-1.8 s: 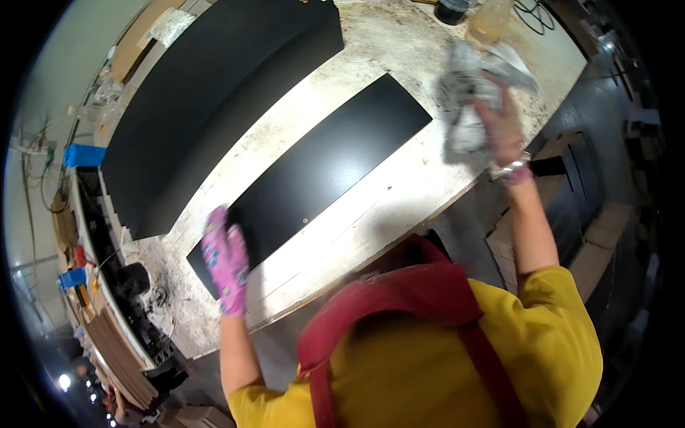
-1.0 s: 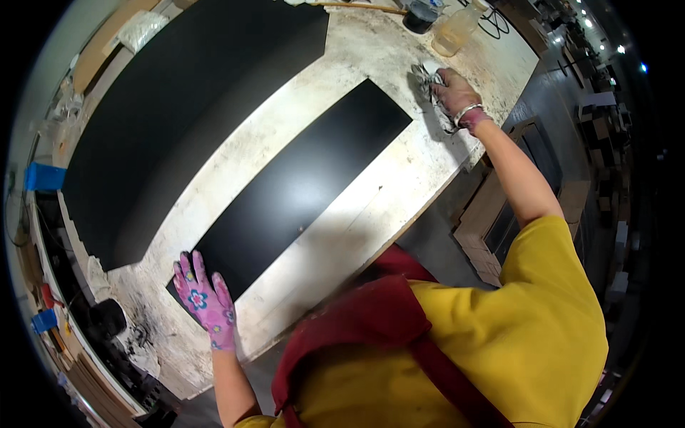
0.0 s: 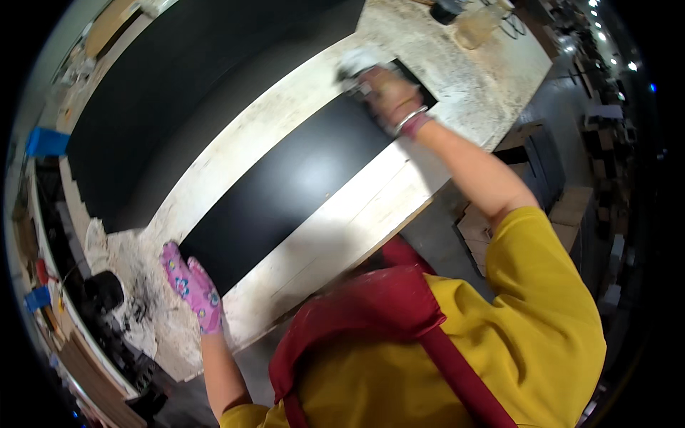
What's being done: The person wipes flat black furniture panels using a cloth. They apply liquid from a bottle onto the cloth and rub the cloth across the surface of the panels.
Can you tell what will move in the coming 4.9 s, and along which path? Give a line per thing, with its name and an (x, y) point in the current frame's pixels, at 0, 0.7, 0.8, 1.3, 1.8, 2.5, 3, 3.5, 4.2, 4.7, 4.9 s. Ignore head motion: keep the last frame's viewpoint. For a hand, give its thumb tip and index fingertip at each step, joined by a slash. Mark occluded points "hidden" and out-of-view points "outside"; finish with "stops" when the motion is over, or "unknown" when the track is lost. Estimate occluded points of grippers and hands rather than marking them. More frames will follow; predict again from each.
stained white cloth: (364, 75) (325, 116) (245, 153) (390, 74) (423, 58) (422, 65) (380, 67) (458, 79) (349, 162) (341, 146) (312, 197)
black grooved furniture panel: (300, 177) (300, 177) (300, 177) (300, 177) (300, 177) (287, 164) (279, 181) (298, 152) (340, 184) (327, 194) (327, 194)
left hand: (190, 261)/(172, 246) (184, 256)/(177, 237) (182, 255)/(172, 235) (179, 252)/(171, 235) (176, 258)/(169, 242) (187, 269)/(169, 269) (198, 288)/(186, 274) (190, 288)/(178, 274) (242, 276)/(225, 249) (247, 271)/(227, 245) (275, 288)/(267, 263)
right hand: (372, 86)/(368, 75) (313, 145)/(306, 128) (257, 189)/(244, 180) (377, 97)/(378, 91) (417, 62)/(417, 54) (417, 64)/(418, 54) (390, 81)/(381, 68) (457, 68)/(454, 65) (362, 177)/(358, 164) (357, 181)/(343, 167) (339, 216)/(326, 210)

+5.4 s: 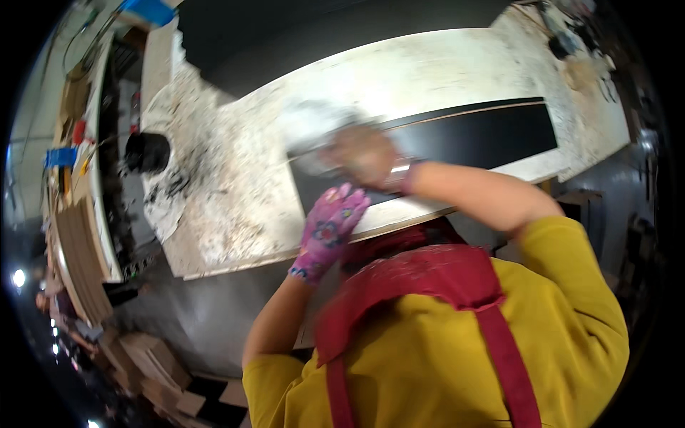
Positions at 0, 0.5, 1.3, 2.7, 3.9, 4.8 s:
stained white cloth: (323, 131) (570, 128) (536, 115) (541, 110) (537, 107) (539, 105)
small dark-stained rag: (178, 184) (178, 184) (176, 184) (250, 164) (440, 100) (457, 63)
left hand: (348, 220)/(365, 203) (339, 215)/(356, 200) (183, 195)/(174, 177) (260, 177)/(262, 162) (437, 111)/(438, 106) (457, 79)/(457, 65)
right hand: (342, 160)/(335, 156) (562, 121)/(564, 114) (536, 121)/(537, 109) (536, 124)/(538, 110) (529, 129)/(532, 115) (527, 126)/(530, 112)

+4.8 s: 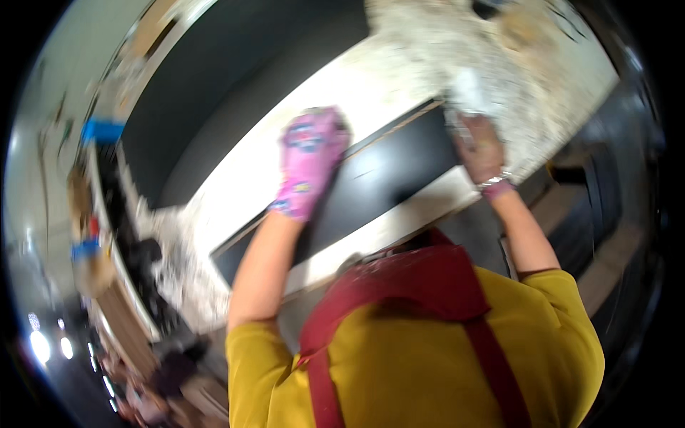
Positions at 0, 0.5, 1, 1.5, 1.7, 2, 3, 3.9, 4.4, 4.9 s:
stained white cloth: (469, 102) (484, 96) (464, 96) (513, 76) (406, 103) (502, 61) (402, 41) (467, 83) (246, 128) (449, 46)
black grooved furniture panel: hidden hidden hidden hidden hidden hidden (241, 100) (294, 165) (302, 185) (310, 157)
small dark-stained rag: (330, 114) (251, 211) (201, 243) (168, 265) stops
left hand: (336, 130)/(333, 115) (262, 222)/(256, 209) (192, 262)/(170, 247) (293, 272)/(276, 241) (293, 275)/(276, 243) (281, 262)/(256, 235) (168, 208)/(163, 206) (174, 226)/(188, 232) (196, 217)/(199, 211) (199, 220)/(202, 215)
right hand: (458, 134)/(459, 116) (479, 120)/(480, 103) (461, 111)/(463, 95) (486, 78)/(491, 73) (434, 119)/(429, 102) (518, 50)/(506, 49) (400, 24)/(396, 9) (450, 61)/(448, 50) (260, 172)/(259, 161) (443, 39)/(446, 28)

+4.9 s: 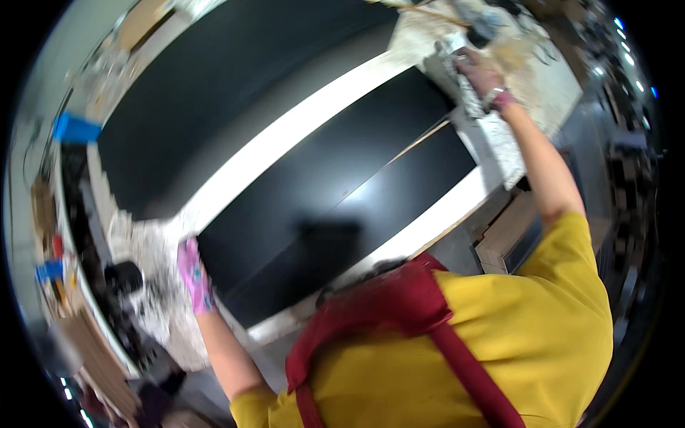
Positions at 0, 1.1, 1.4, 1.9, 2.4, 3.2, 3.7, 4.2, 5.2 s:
stained white cloth: (458, 73) (243, 227) (492, 97) (489, 126) (367, 183) (479, 145) (468, 152) (410, 157) (412, 183)
black grooved furniture panel: (316, 171) (328, 158) (332, 154) (335, 182) (299, 152) (331, 147) (332, 146) (318, 137) (338, 165)
left hand: (191, 238)/(193, 233) (194, 234)/(200, 233) (195, 236)/(197, 229) (200, 309)/(191, 297) (207, 263)/(193, 246) (236, 266)/(229, 247) (237, 265)/(229, 247) (230, 262)/(220, 246) (238, 263)/(232, 251)
right hand: (456, 66)/(456, 56) (266, 222)/(260, 207) (464, 75)/(466, 72) (483, 105)/(481, 87) (381, 199)/(381, 193) (475, 160)/(473, 154) (461, 178)/(462, 173) (395, 200)/(395, 184) (422, 197)/(410, 179)

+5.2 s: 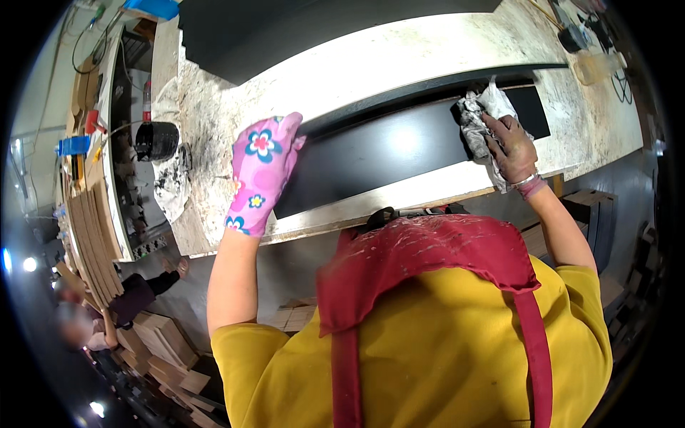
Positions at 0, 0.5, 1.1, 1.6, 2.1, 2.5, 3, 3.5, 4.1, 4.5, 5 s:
stained white cloth: (485, 123) (485, 113) (335, 147) (385, 140) (420, 127) (482, 109) (520, 116) (567, 141) (509, 54) (525, 51) (544, 53)
black grooved furniture panel: (412, 94) (389, 45) (381, 59) (381, 59) (381, 59) (381, 59) (381, 59) (381, 59) (375, 59) (369, 65) (382, 68)
left hand: (299, 134)/(298, 120) (283, 51)/(271, 34) (321, 167)/(313, 136) (324, 164)/(320, 130) (315, 162)/(316, 131) (315, 164)/(314, 132) (311, 167)/(310, 134) (312, 162)/(310, 134) (252, 107)/(239, 102) (234, 106)/(237, 103) (244, 123)/(238, 113)
right hand: (490, 139)/(485, 119) (492, 133)/(485, 111) (356, 169)/(339, 160) (391, 162)/(382, 151) (425, 144)/(410, 135) (475, 124)/(474, 123) (515, 131)/(513, 126) (569, 131)/(566, 127) (516, 38)/(507, 34) (530, 44)/(523, 33) (560, 45)/(551, 38)

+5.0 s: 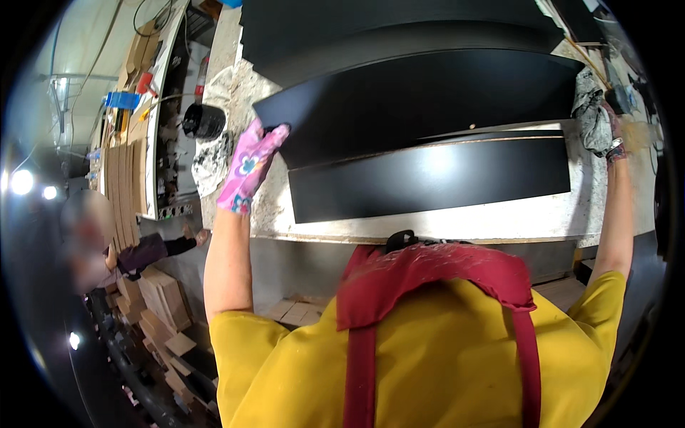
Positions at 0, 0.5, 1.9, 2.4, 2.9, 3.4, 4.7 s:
stained white cloth: (591, 112) (575, 176) (584, 166) (454, 161) (558, 153) (281, 184) (522, 123)
black grooved furniture panel: (428, 98) (430, 166) (448, 175) (467, 178) (415, 179) (425, 171) (423, 178)
left hand: (285, 128)/(282, 117) (281, 178)/(283, 172) (268, 210)/(275, 187) (384, 222)/(390, 188) (321, 225)/(284, 196) (324, 227)/(295, 203) (232, 143)/(221, 137)
right hand: (607, 107)/(600, 98) (587, 165)/(581, 156) (589, 188)/(591, 162) (457, 185)/(455, 176) (558, 171)/(563, 151) (298, 206)/(292, 204) (520, 152)/(514, 120)

